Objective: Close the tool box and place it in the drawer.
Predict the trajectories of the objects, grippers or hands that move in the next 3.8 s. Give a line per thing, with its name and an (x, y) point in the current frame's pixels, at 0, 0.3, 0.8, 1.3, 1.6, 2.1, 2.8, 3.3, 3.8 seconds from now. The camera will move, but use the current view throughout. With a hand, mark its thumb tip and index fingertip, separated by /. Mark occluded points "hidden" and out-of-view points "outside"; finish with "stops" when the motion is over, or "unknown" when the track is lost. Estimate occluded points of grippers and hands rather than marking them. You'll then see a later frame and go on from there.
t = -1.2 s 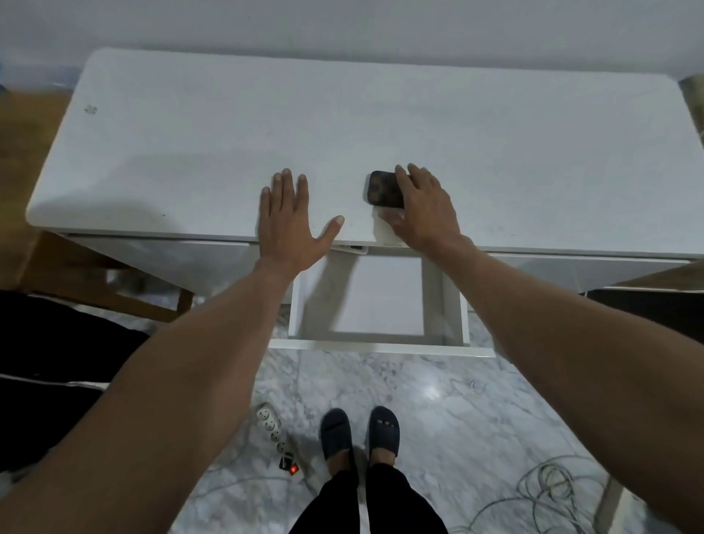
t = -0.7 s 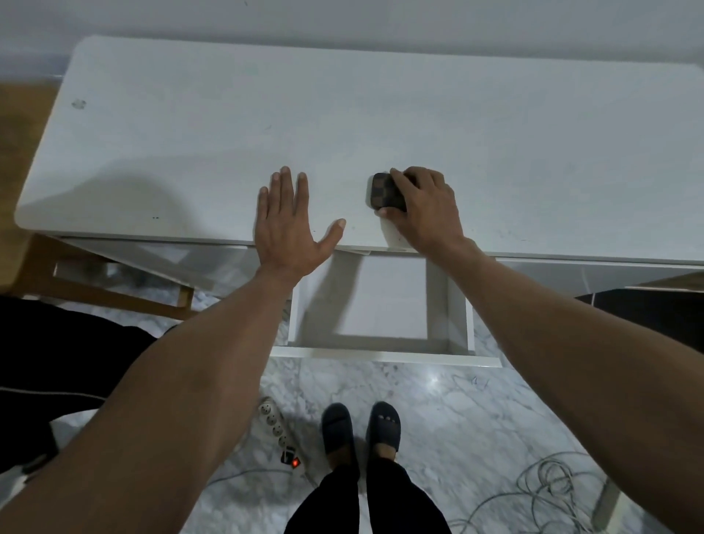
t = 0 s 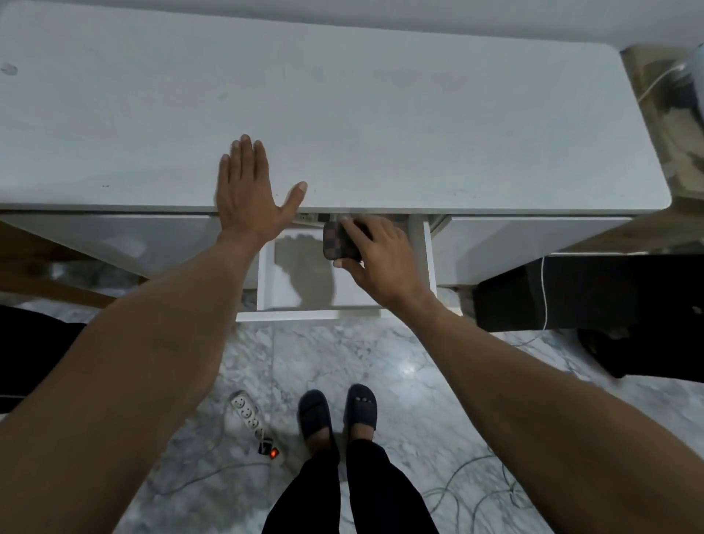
small dark checkered tool case: (347, 240) (344, 256) (341, 259) (343, 260) (350, 268) (350, 268) (350, 268) hidden hidden
white cabinet drawer: (345, 277) (345, 277) (345, 277) (345, 277) (345, 277) (345, 277) (351, 265) (351, 236) (349, 232)
left hand: (299, 182)/(250, 144) (298, 180)/(250, 140) (293, 177)/(248, 140) (296, 180)/(252, 139) (299, 189)/(254, 150) (320, 330)/(291, 286) (318, 332)/(288, 286) (318, 259)/(288, 224) (330, 250)/(289, 215)
right hand: (340, 264)/(349, 221) (340, 276)/(348, 239) (338, 279)/(342, 247) (342, 275)/(351, 239) (369, 264)/(388, 233) (389, 326)/(405, 290) (388, 329)/(409, 288) (386, 259)/(404, 222) (375, 245)/(403, 214)

